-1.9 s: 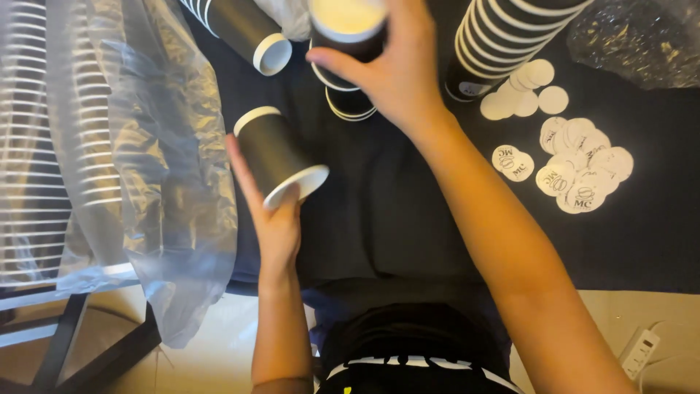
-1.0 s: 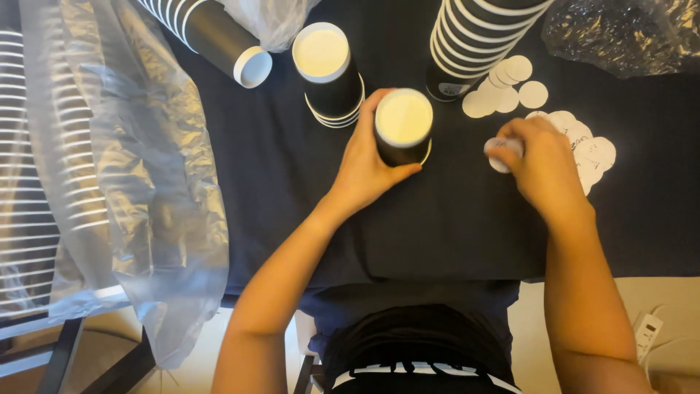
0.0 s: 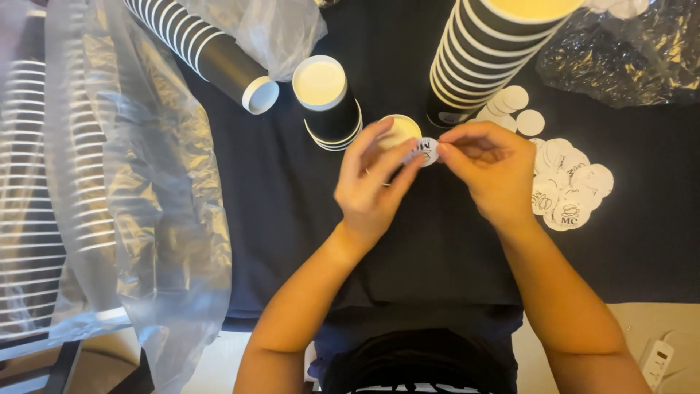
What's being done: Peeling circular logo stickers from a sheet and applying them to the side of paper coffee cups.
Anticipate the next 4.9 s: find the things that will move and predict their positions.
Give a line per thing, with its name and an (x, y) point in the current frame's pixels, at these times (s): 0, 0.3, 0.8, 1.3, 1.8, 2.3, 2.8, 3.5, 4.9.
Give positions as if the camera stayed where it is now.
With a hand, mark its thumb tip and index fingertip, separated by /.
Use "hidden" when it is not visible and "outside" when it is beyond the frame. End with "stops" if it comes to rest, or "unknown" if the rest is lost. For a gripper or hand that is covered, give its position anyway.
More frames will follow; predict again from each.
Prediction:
round MC logo sticker: (423, 152) (400, 145) (423, 147) (418, 138) (421, 137) (421, 137) (420, 137) (419, 138) (429, 147)
left hand: (420, 152)/(411, 140) (399, 147)/(373, 126) (421, 160)/(420, 151) (419, 158)/(423, 150) (422, 156)/(425, 148) (422, 156)/(425, 149) (421, 157)/(424, 149) (422, 157)/(423, 148) (428, 165)/(425, 160)
right hand: (440, 145)/(446, 131) (426, 160)/(435, 126) (458, 138)/(450, 125) (426, 158)/(426, 145) (426, 154)/(427, 145) (427, 154)/(427, 145) (428, 153)/(429, 145) (426, 155)/(425, 146) (425, 163)/(430, 163)

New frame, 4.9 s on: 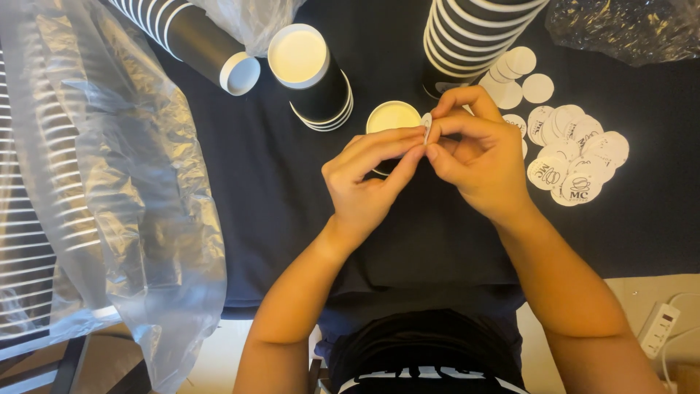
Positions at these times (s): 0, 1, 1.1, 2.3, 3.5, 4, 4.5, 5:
black paper cup: (393, 123) (393, 123) (393, 123) (423, 166) (395, 149) (417, 147) (402, 153) (381, 136)
round MC logo sticker: (425, 127) (435, 159) (433, 163) (589, 74) (488, 118) (502, 117) (475, 134) (465, 118)
left hand: (427, 146)/(423, 141) (425, 171)/(417, 177) (434, 180)/(427, 178) (413, 214)/(417, 117) (388, 153)/(393, 104) (393, 182)/(419, 128) (379, 190)/(422, 131) (377, 184)/(404, 119)
right hand: (423, 143)/(430, 142) (447, 171)/(445, 160) (441, 174)/(440, 165) (444, 188)/(566, 100) (500, 124)/(521, 96) (513, 117)/(522, 113) (475, 130)/(505, 93) (472, 124)/(467, 123)

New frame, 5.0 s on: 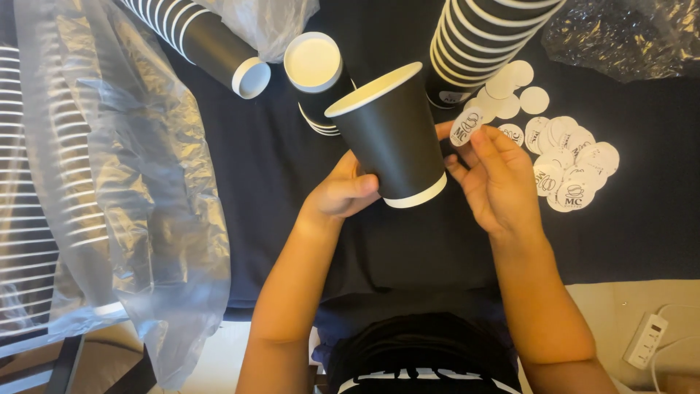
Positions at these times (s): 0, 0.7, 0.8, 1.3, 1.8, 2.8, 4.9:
black paper cup: (392, 138) (423, 128) (421, 128) (420, 128) (420, 127) (439, 135) hidden
black paper cup: (318, 77) (318, 77) (318, 77) (318, 77) (318, 77) (318, 77) (339, 68)
round MC logo sticker: (466, 126) (433, 143) (431, 142) (429, 142) (430, 144) (447, 159) hidden
left hand: (382, 186)/(408, 125) (415, 163)/(419, 114) (417, 165)/(416, 112) (414, 170)/(411, 108) (416, 171)/(410, 106) (431, 181)/(427, 110) (371, 110)/(303, 59)
right hand: (472, 131)/(467, 131) (451, 140)/(452, 138) (450, 140)/(451, 138) (445, 141)/(448, 138) (444, 138)/(450, 141) (473, 139)/(484, 87) unknown

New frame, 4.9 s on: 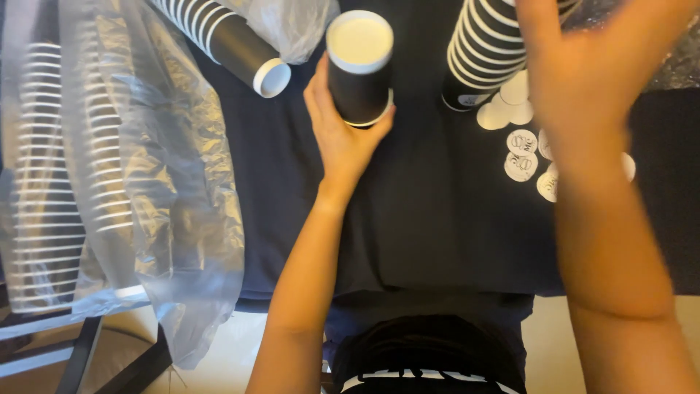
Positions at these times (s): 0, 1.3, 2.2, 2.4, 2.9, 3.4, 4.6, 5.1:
black paper cup: (360, 68) (308, 74) (434, 125) (437, 101) stops
round MC logo sticker: (522, 142) (538, 140) (468, 148) (463, 140) (464, 144) (423, 132) (437, 135) (439, 131)
left hand: (389, 111)/(325, 58) (303, 108)/(259, 87) (408, 131)/(407, 92) (446, 145)/(393, 76) (448, 167)/(414, 125) (417, 136)/(417, 139) (440, 156)/(440, 149) (443, 155)/(444, 148)

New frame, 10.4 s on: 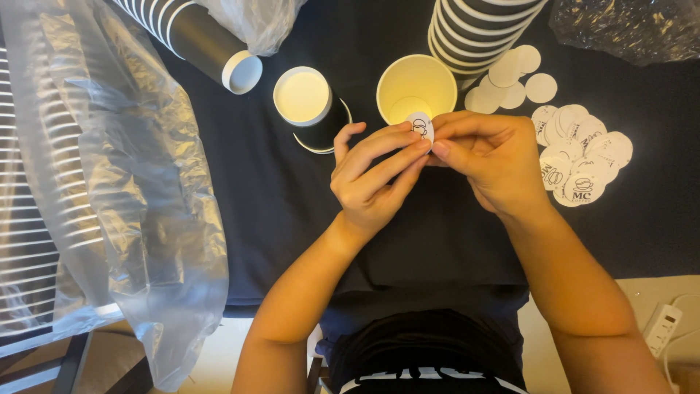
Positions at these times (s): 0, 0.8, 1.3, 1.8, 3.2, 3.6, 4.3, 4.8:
round MC logo sticker: (420, 128) (420, 126) (422, 126) (422, 127) (428, 140) (392, 116) (418, 147) (457, 104)
left hand: (430, 155)/(427, 146) (429, 153)/(426, 144) (430, 153)/(427, 144) (429, 152)/(426, 143) (431, 145)/(424, 138) (375, 124)/(374, 127) (422, 168)/(413, 169) (436, 137)/(374, 66)
right hand: (431, 142)/(429, 139) (431, 143)/(427, 138) (432, 143)/(428, 138) (432, 143)/(428, 138) (428, 144)/(437, 143) (522, 113)/(518, 110) (422, 170)/(426, 151) (467, 104)/(466, 97)

